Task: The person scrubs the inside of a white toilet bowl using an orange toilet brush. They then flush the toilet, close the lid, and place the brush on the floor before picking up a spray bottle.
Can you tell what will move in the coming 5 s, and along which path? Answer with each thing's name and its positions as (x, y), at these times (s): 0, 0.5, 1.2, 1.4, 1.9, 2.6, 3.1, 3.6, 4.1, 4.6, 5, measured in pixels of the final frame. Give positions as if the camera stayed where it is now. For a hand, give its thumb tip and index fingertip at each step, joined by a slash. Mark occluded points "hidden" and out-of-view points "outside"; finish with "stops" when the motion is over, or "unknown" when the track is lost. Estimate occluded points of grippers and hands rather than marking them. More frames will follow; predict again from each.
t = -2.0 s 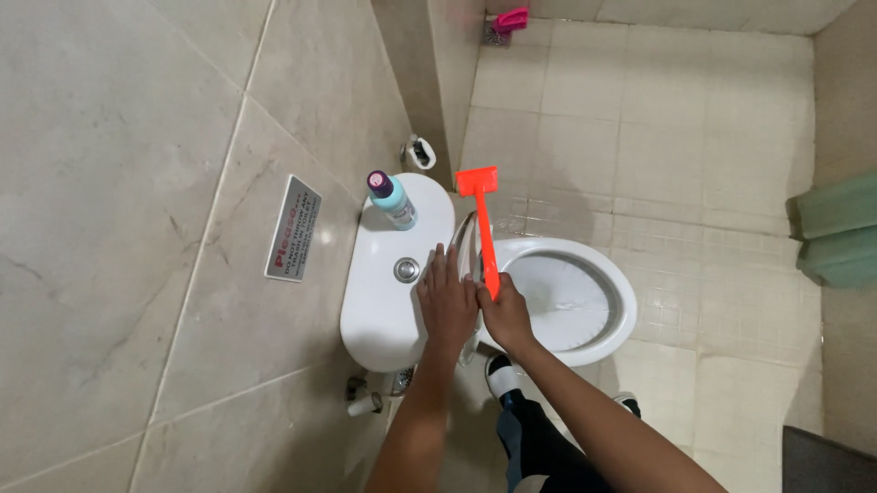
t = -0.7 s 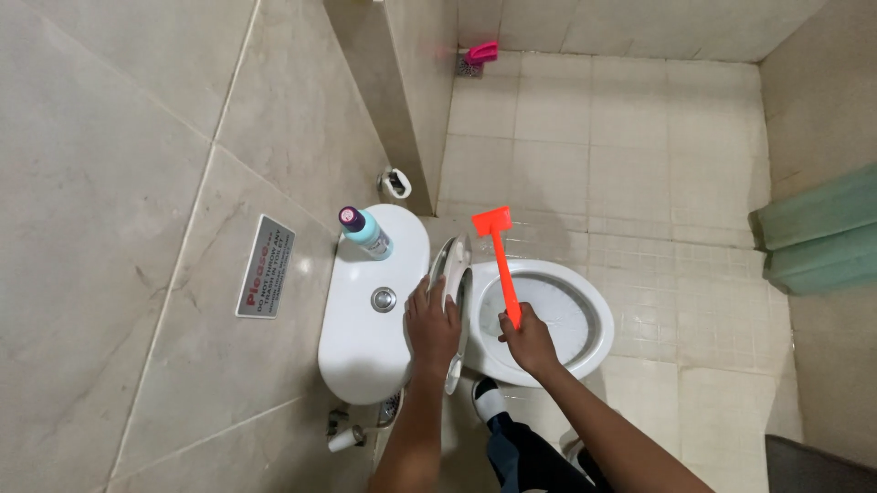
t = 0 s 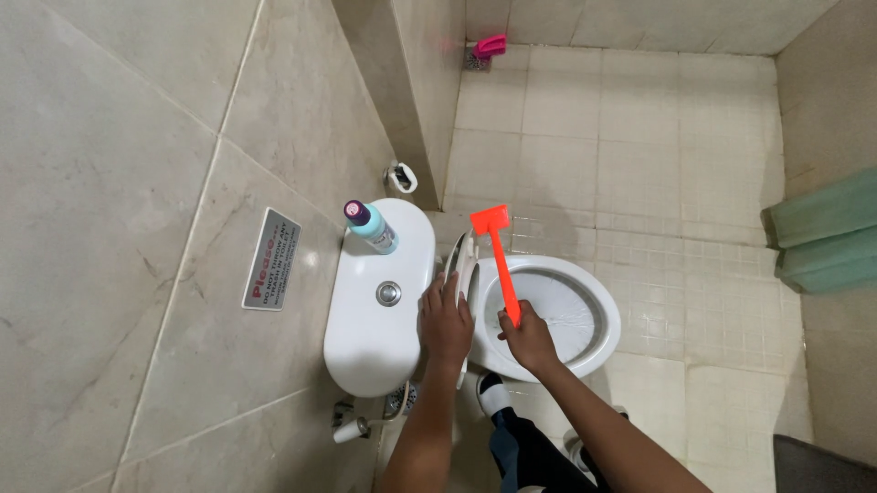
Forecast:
orange toilet brush: (499, 257) (496, 250) (491, 247) (478, 240) (475, 239) (477, 235) (521, 246) (616, 266) (611, 284) (610, 287) (626, 276)
white toilet lid and seat: (463, 299) (462, 297) (463, 297) (463, 295) (467, 297) (469, 296) (494, 291) (496, 311) (473, 310) stops
left hand: (461, 297)/(454, 273) (464, 296)/(457, 274) (467, 301)/(458, 276) (469, 303)/(459, 277) (473, 301)/(463, 276) (480, 296)/(469, 273) (517, 303)/(507, 277) (587, 319)/(589, 286) (576, 315)/(578, 295) (572, 305)/(579, 279) (581, 303)/(589, 277)
right hand: (500, 313)/(508, 314) (496, 305)/(503, 306) (492, 301)/(499, 301) (485, 296)/(493, 297) (481, 292)/(489, 290) (483, 289)/(491, 288) (530, 299)/(536, 299) (623, 316)/(621, 318) (616, 325)/(616, 328) (617, 324)/(616, 328) (632, 318)/(631, 320)

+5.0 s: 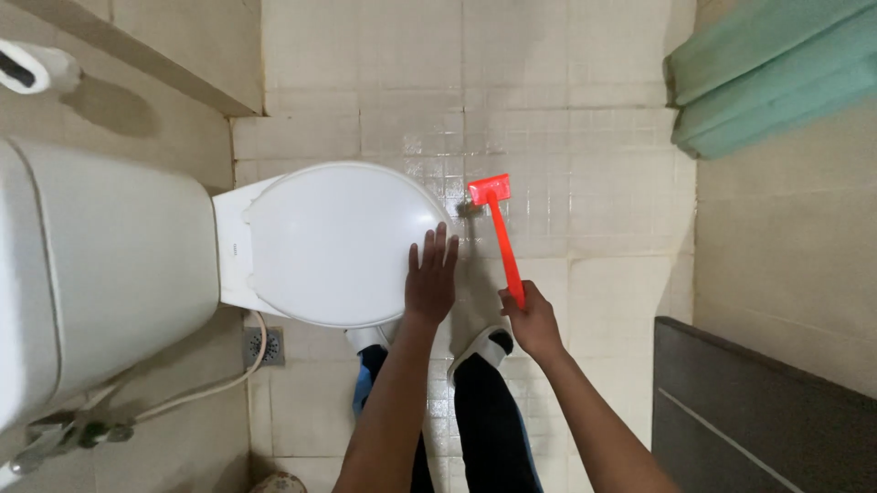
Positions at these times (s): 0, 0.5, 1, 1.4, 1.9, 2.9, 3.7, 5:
orange toilet brush: (502, 233) (566, 423) hidden outside (801, 461) outside outside outside
left hand: (446, 274)/(453, 237) (503, 329)/(533, 286) (674, 395)/(756, 372) (631, 323)/(692, 295) (565, 294)/(594, 269) (571, 154)/(606, 117) outside outside
right hand: (506, 294)/(508, 294) (511, 332)/(514, 313) (728, 462)/(702, 402) (693, 383)/(667, 331) (587, 330)/(566, 307) (591, 177)/(583, 179) outside outside

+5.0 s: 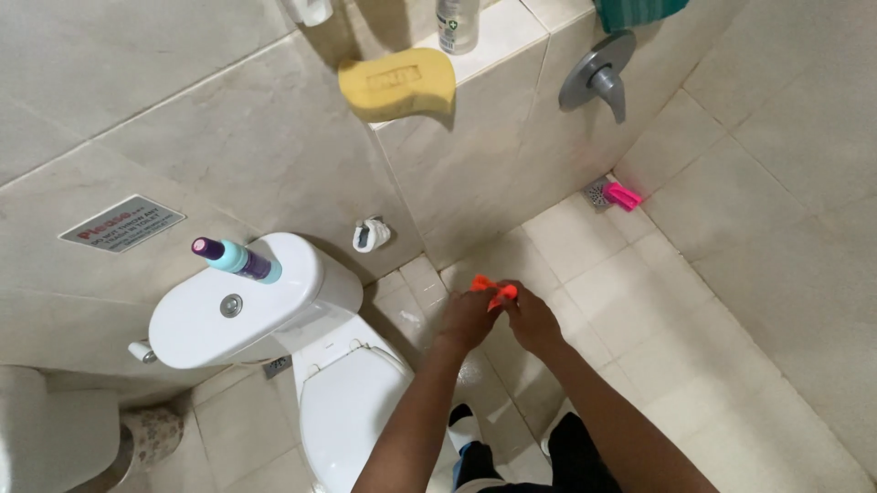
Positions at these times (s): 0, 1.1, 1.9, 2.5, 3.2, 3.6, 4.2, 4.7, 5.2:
orange toilet brush: (493, 290) (491, 190) (451, 209) (452, 213) (443, 191) stops
left hand: (500, 306)/(494, 292) (470, 260)/(467, 262) (425, 253)/(424, 255) (426, 248)/(418, 250) (452, 267)/(441, 262) (485, 263)/(476, 241) (532, 210)/(528, 168) (411, 93)/(409, 50) (390, 30)/outside
right hand: (502, 296)/(501, 283) (484, 266)/(482, 253) (441, 267)/(441, 251) (450, 264)/(454, 247) (466, 267)/(467, 251) (496, 260)/(495, 242) (534, 199)/(538, 170) (448, 113)/(446, 68) (410, 8)/outside

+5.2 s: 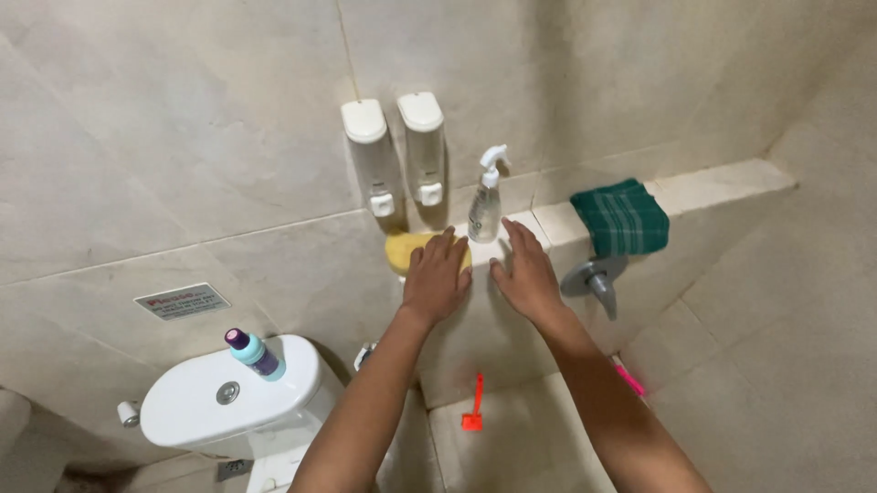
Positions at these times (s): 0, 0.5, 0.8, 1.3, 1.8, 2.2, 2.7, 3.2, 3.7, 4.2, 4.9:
clear spray bottle with white trigger: (485, 201) (519, 211) (524, 216) (499, 227) (493, 233) (511, 237) (523, 237) (556, 234) (546, 238) (556, 244) (538, 324)
left hand: (469, 272)/(463, 239) (496, 274)/(488, 243) (499, 271)/(495, 240) (462, 253)/(456, 223) (448, 235)/(441, 232) (471, 222)/(463, 220) (484, 237)/(474, 238) (478, 244)/(472, 243) (492, 251)/(495, 247) (493, 261)/(484, 249) (513, 319)/(523, 288)
right hand: (493, 263)/(508, 218) (509, 196)/(544, 169) (521, 204)/(538, 179) (484, 201)/(500, 187) (475, 208)/(487, 203) (495, 216)/(507, 210) (505, 214)/(516, 205) (534, 211)/(547, 193) (519, 209)/(539, 201) (528, 221)/(542, 217) (528, 277)/(541, 275)

